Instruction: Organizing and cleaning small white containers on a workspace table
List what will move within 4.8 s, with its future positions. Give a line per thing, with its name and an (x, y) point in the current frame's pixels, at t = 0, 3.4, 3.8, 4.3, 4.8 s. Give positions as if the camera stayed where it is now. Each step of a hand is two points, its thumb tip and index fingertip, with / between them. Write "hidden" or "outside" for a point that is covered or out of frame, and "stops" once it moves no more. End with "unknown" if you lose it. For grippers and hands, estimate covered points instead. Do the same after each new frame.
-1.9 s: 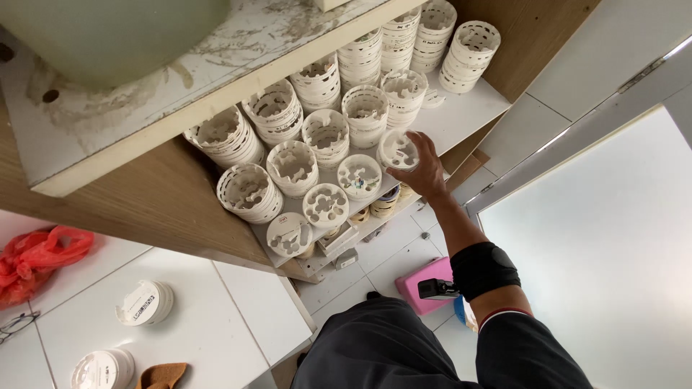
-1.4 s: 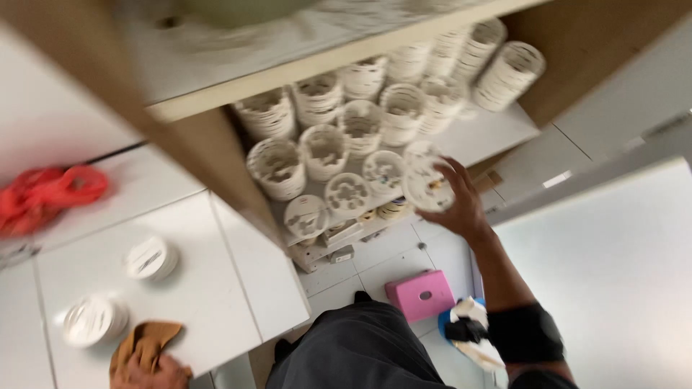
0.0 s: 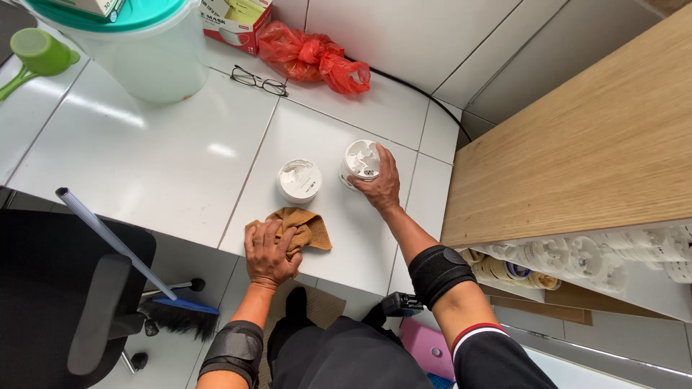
short stack of white milled discs: (363, 159) (378, 153) stops
short stack of white milled discs: (609, 274) outside (553, 311) (421, 202) (412, 162)
brown cleaning cloth: (294, 230) (259, 212) (280, 221) stops
left hand: (296, 251)/(292, 228) (263, 230)/(248, 223) (283, 235)/(271, 219) (286, 240)/(280, 220) (285, 241)/(278, 220)
right hand: (347, 179)/(377, 145) (592, 317)/(656, 304) (486, 327)/(511, 279) (389, 218)/(416, 187) (382, 178)/(419, 154)

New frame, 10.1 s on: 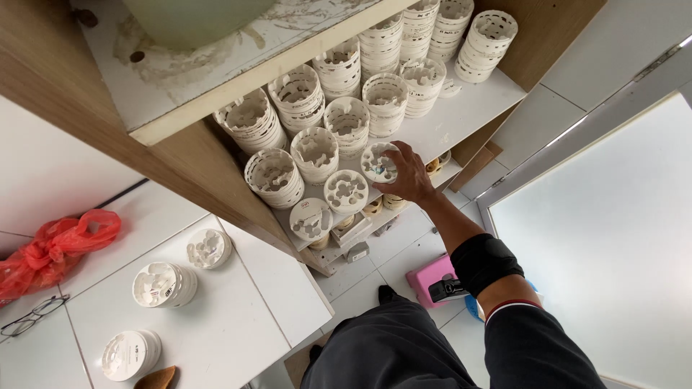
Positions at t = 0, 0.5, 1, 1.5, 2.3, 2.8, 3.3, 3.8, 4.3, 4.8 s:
white disc stack with colored marks: (379, 163) (381, 166) (401, 169) (397, 243) (242, 348) (199, 333) (211, 331) (196, 319) (191, 316) (173, 333)
brown cleaning cloth: hidden (154, 388) outside outside outside outside outside outside stops
right hand: (377, 187)/(384, 151) (379, 189)/(382, 154) (400, 187)/(411, 159) (407, 263)/(405, 222) (273, 365)/(241, 336) (235, 348)/(203, 322) (246, 342)/(213, 324) (226, 331)/(197, 308) (224, 336)/(199, 287) (220, 339)/(183, 303)

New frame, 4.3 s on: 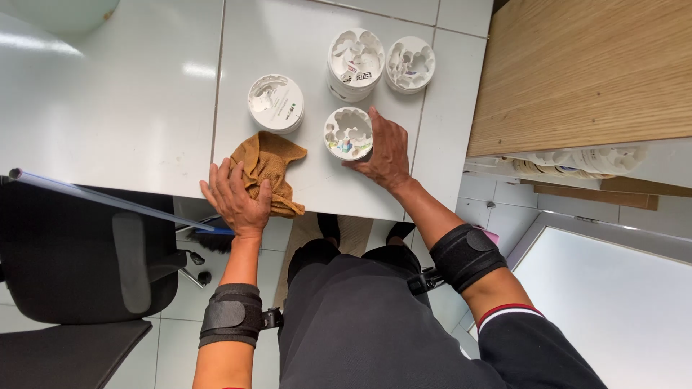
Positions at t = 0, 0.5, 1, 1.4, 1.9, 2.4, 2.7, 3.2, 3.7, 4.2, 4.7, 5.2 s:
white disc stack with colored marks: (349, 134) (321, 134) (316, 138) (286, 113) (274, 93) (279, 87) stops
white disc stack with black print: (276, 103) (276, 103) (276, 103) (240, 69) (227, 51) stops
brown cleaning cloth: (268, 171) (263, 173) (244, 175) (246, 173) (245, 171) (247, 169) (239, 171) (239, 162) (364, 140) (465, 204) (428, 171) (369, 147)
left hand: (268, 180)/(240, 164) (255, 178)/(235, 173) (231, 177)/(213, 176) (232, 175)/(213, 173) (233, 177)/(214, 172) (234, 177)/(216, 172) (227, 176)/(208, 175) (260, 154)/(241, 138) (383, 136)/(375, 116) (487, 194)/(491, 186) (452, 161)/(452, 143) (370, 117)/(370, 107)
right hand: (342, 171)/(371, 111) (337, 170)/(345, 112) (325, 168)/(339, 114) (290, 146)/(314, 91) (269, 138)/(304, 78) (277, 124)/(309, 75) (303, 140)/(320, 96) (453, 206)/(454, 191) (497, 265)/(502, 256) (505, 221)/(506, 206) (426, 147)/(410, 137) (387, 171)/(381, 149)

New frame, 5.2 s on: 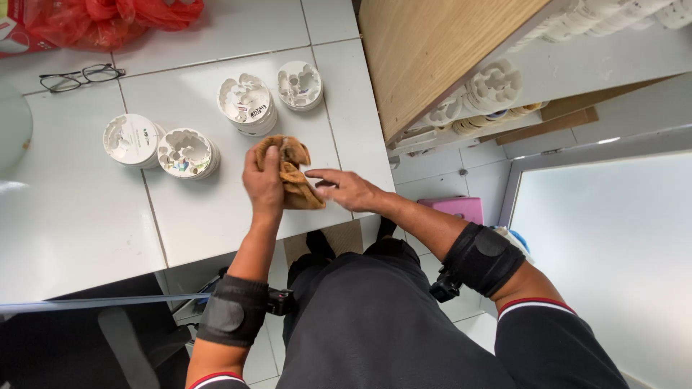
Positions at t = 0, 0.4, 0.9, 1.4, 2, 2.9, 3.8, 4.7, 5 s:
white disc stack with lobed cutouts: (494, 84) (494, 84) (494, 84) (494, 84) (502, 90) (499, 91) (359, 101) (326, 65) (327, 61)
brown cleaning cloth: (290, 173) (299, 181) (229, 230) (219, 232) (216, 224) (224, 211) (210, 216) stops
left hand: (276, 148)/(276, 140) (303, 167)/(294, 157) (217, 223)/(203, 224) (211, 219)/(188, 221) (210, 212)/(186, 211) (216, 202)/(195, 200) (198, 212)/(181, 210) stops
right hand: (319, 187)/(310, 170) (299, 205)/(290, 183) (469, 157)/(461, 144) (474, 128)/(531, 69) (477, 117)/(523, 71) (476, 116)/(523, 74) (349, 130)/(368, 87) (310, 105)/(339, 48) (319, 98)/(351, 44)

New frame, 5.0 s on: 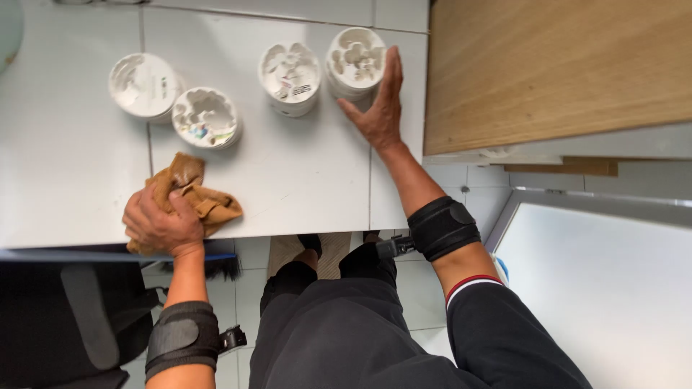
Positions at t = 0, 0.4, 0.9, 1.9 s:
white disc stack with red label: (494, 150) (494, 150) (494, 150) (472, 213)
right hand: (338, 100)/(391, 54) (438, 188)/(468, 173) (469, 139)/(534, 93) (448, 224)/(501, 189)

